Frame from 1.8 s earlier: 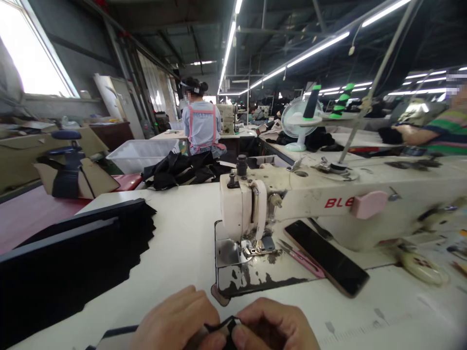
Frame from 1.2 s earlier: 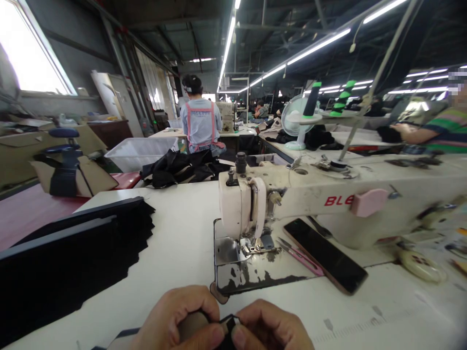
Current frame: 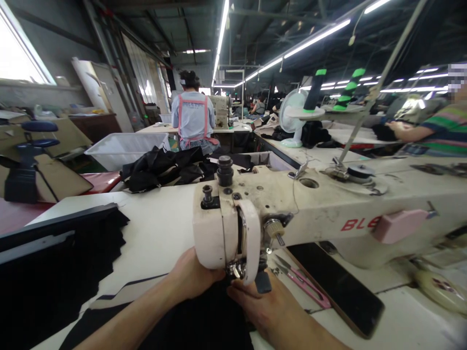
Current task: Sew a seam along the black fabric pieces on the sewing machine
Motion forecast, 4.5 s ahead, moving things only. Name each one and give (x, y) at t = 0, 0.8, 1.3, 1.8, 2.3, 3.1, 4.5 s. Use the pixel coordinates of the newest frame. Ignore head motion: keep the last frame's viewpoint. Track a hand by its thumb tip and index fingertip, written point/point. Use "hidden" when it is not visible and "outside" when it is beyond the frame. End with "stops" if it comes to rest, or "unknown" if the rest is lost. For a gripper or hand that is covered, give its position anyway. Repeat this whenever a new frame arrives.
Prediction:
black fabric piece with beige band: (171, 319) (151, 319) (146, 333) (145, 338) (148, 339) (143, 328) outside
right hand: (233, 292)/(228, 303) (236, 296)/(228, 303) (242, 334)/(230, 326) outside outside (240, 342)/(230, 338) outside

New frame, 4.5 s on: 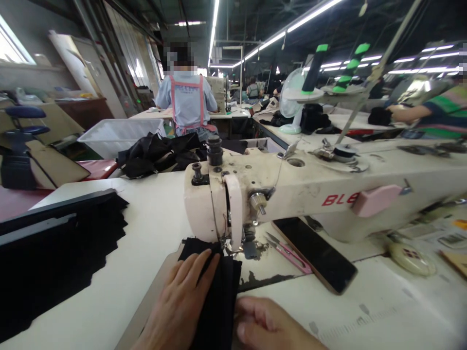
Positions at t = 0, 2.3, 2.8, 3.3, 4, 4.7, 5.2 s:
black fabric piece with beige band: (201, 306) (188, 269) (189, 259) (188, 253) (184, 229) (161, 266) (159, 277)
left hand: (203, 283)/(219, 258) (209, 321)/(220, 311) (201, 300)/(228, 301) (202, 302)/(225, 287) (205, 254)/(221, 244) (203, 281)/(209, 252) (218, 330)/(226, 280)
right hand: (229, 334)/(225, 338) (234, 326)/(229, 301) (258, 310)/(240, 298) (235, 320)/(223, 288) (236, 300)/(225, 270) (259, 300)/(239, 269) (227, 285)/(220, 276)

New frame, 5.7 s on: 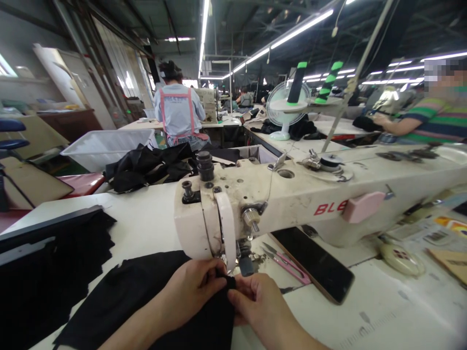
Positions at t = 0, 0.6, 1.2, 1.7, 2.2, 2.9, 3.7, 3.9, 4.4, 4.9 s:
black fabric piece with beige band: (146, 297) (147, 305) (149, 304) (145, 302) (142, 304) (141, 285) (140, 290) (139, 289) (140, 288) (137, 285)
left hand: (221, 278)/(222, 282) (215, 267)/(215, 273) (210, 265)/(213, 271) (218, 288)/(217, 274) (213, 319)/(229, 292) (213, 280)/(227, 276) (213, 277)/(223, 283) (215, 277)/(221, 287) stops
right hand: (224, 298)/(222, 300) (232, 323)/(217, 300) (233, 312)/(227, 312) (237, 315)/(228, 287) outside/(218, 318) (241, 323)/(218, 286) (249, 317)/(223, 290) (248, 321)/(223, 292) (248, 315)/(227, 293) (244, 304)/(225, 292)

